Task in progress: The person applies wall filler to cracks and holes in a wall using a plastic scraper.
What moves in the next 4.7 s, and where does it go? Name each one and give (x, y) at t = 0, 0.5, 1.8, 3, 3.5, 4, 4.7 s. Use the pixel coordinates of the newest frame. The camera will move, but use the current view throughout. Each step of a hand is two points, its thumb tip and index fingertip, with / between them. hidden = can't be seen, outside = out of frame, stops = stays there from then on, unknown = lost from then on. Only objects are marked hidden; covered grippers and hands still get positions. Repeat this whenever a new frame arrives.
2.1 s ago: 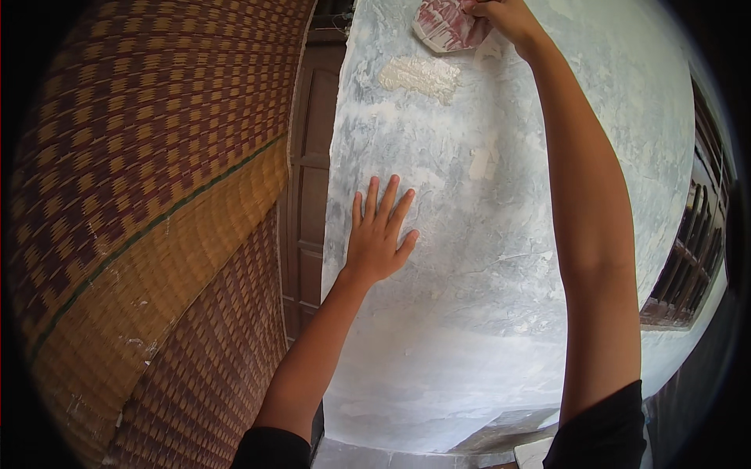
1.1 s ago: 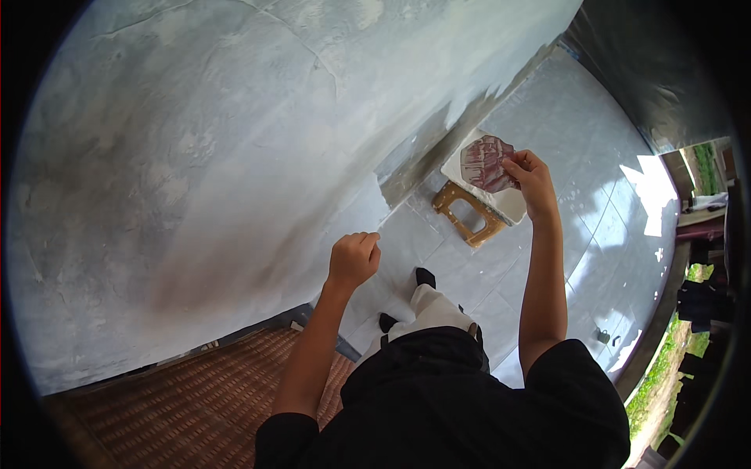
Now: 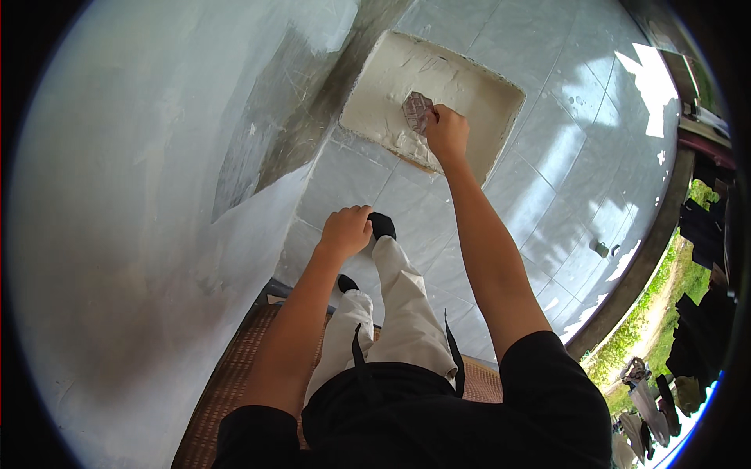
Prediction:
left hand: (368, 224)/(367, 213) (372, 230)/(372, 220) (120, 378)/(100, 367) unknown

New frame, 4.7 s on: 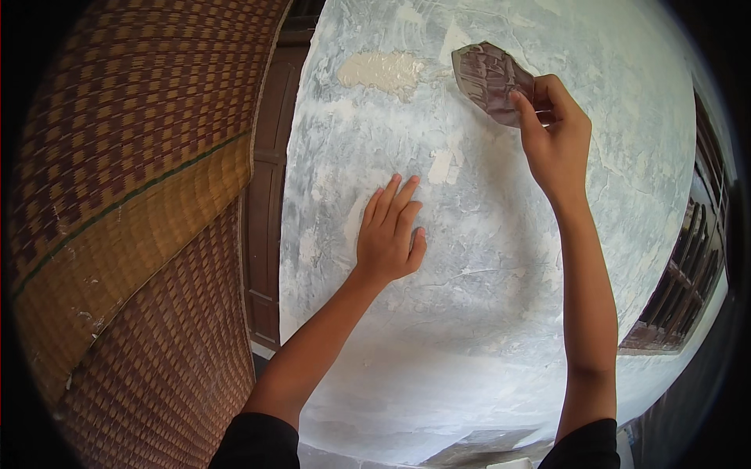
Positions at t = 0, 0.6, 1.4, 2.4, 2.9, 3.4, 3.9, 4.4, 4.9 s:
reddish plastic scraper: (493, 81) (445, 116) (475, 35) (472, 43) (488, 37) (494, 59) (533, 325) outside outside
right hand: (515, 94)/(518, 93) (442, 163)/(449, 166) (489, 16)/(479, 16) (485, 21)/(474, 18) (498, 21)/(487, 18) (515, 44)/(505, 46) (553, 324)/(548, 324) outside outside

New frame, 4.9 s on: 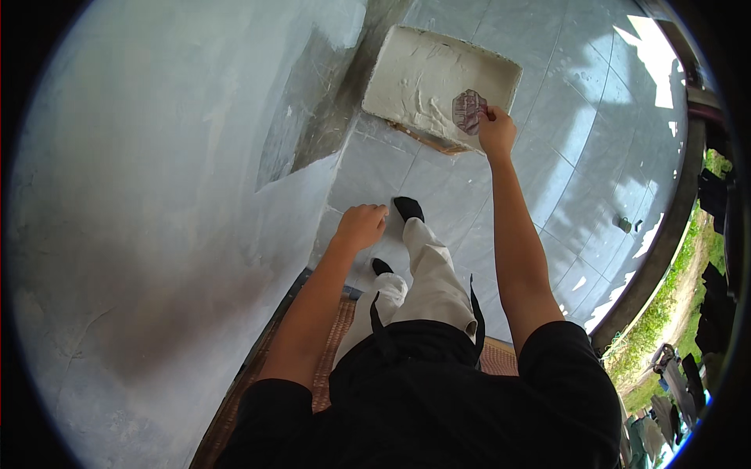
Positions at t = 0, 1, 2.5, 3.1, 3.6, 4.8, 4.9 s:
reddish plastic scraper: (469, 111) (463, 110) (476, 114) (478, 110) (487, 106) hidden hidden
left hand: (380, 219)/(384, 213) (409, 182)/(412, 174) (411, 181)/(414, 174) (409, 189)/(411, 184) (410, 185)/(413, 178) outside outside
right hand: (479, 113)/(482, 111) (473, 106)/(474, 104) (488, 119)/(484, 119) (486, 116)/(489, 112) (502, 114)/(499, 113) unknown

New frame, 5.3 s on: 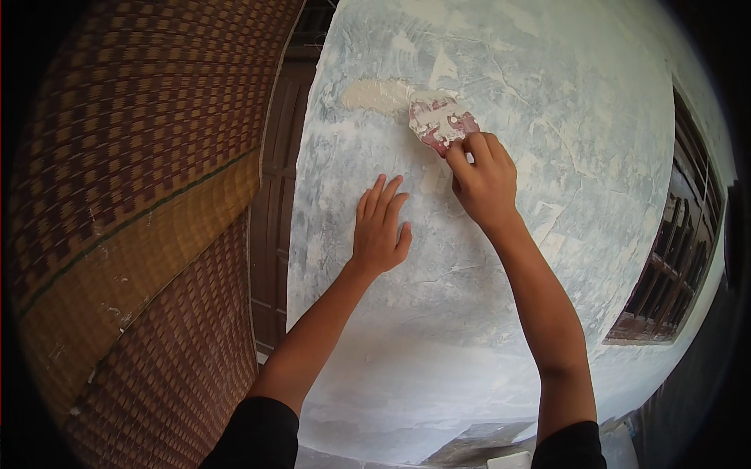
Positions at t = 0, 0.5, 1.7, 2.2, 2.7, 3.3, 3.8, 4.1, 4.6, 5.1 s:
reddish plastic scraper: (442, 123) (425, 122) (481, 111) (461, 137) (439, 76) (456, 69) (449, 71) (472, 71) (457, 62) (442, 70)
right hand: (459, 157)/(456, 152) (431, 158)/(433, 159) (490, 140)/(487, 138) (468, 177)/(462, 168) (462, 57)/(459, 46) (468, 51)/(463, 47) (470, 51)/(465, 48) (488, 58)/(481, 55) (473, 47)/(467, 42) (456, 46)/(452, 40)

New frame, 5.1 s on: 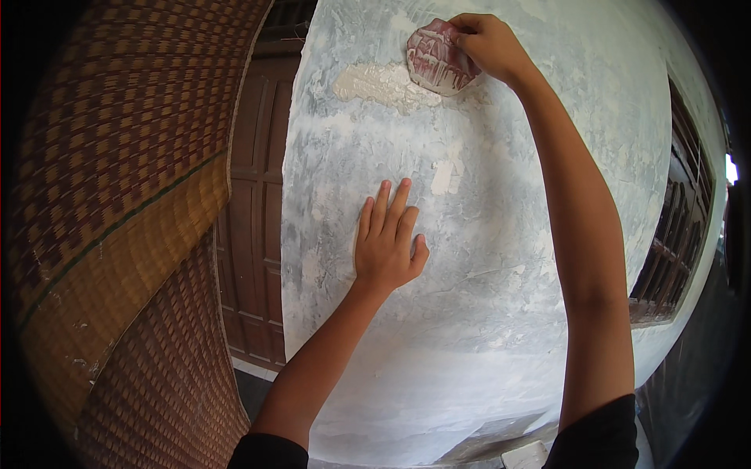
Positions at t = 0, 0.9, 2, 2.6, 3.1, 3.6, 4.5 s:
reddish plastic scraper: (442, 57) (452, 38) (451, 52) (440, 91) (442, 98) (452, 108) (466, 60)
right hand: (459, 30)/(452, 25) (466, 21)/(458, 17) (469, 28)/(459, 26) (473, 88)/(464, 86) (473, 97)/(469, 99) (480, 113)/(476, 112) (487, 42)/(481, 37)

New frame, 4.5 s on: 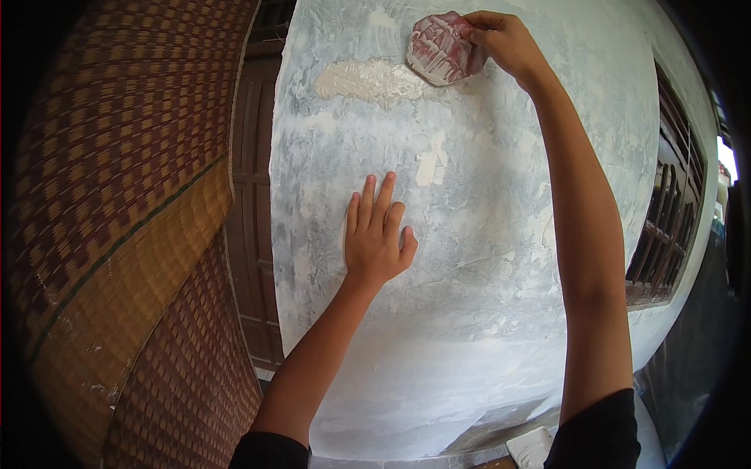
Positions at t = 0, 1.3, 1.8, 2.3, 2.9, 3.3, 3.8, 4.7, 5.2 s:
reddish plastic scraper: (446, 49) (555, 151) (566, 399) outside outside outside outside outside (567, 427)
left hand: (402, 228)/(399, 204) (444, 279)/(451, 265) (504, 441)/(512, 437) outside outside outside outside outside (524, 459)/(528, 453)
right hand: (467, 31)/(461, 26) (581, 144)/(573, 136) (577, 399)/(575, 397) outside outside outside outside outside (574, 432)/(573, 429)

